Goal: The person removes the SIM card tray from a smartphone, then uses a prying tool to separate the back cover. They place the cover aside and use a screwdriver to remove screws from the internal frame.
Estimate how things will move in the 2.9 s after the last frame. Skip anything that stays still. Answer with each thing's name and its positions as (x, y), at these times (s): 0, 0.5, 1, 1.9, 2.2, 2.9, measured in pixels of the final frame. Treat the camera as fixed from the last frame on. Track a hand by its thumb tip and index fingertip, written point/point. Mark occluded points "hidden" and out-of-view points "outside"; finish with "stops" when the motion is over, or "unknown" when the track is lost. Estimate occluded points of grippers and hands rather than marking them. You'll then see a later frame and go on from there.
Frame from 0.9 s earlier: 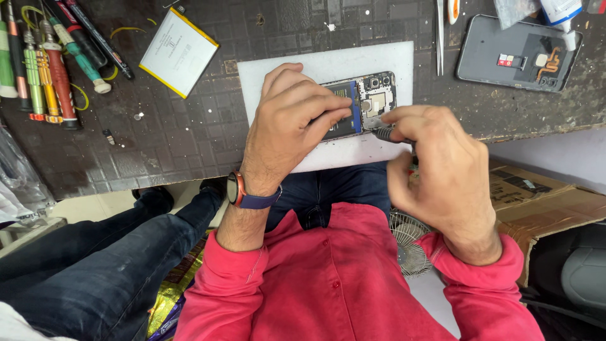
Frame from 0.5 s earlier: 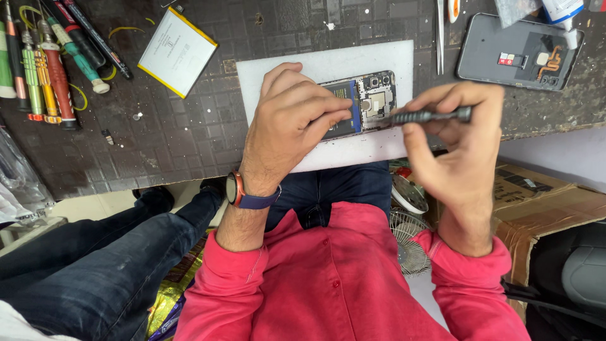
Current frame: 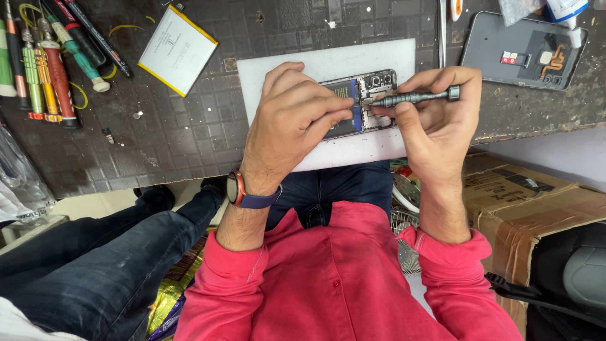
dark gray precision screwdriver: (417, 98) (459, 106) (490, 130) (488, 114) (481, 110) (441, 132)
left hand: (349, 115)/(346, 101) (346, 108)/(342, 100) (456, 86)/(456, 71) (418, 75)/(413, 61) (340, 72)/(334, 67) (347, 81)/(341, 77)
right hand: (401, 99)/(434, 91) (458, 100)/(498, 87) (503, 129)/(526, 116) (481, 112)/(543, 103) (460, 114)/(539, 107) (411, 135)/(495, 125)

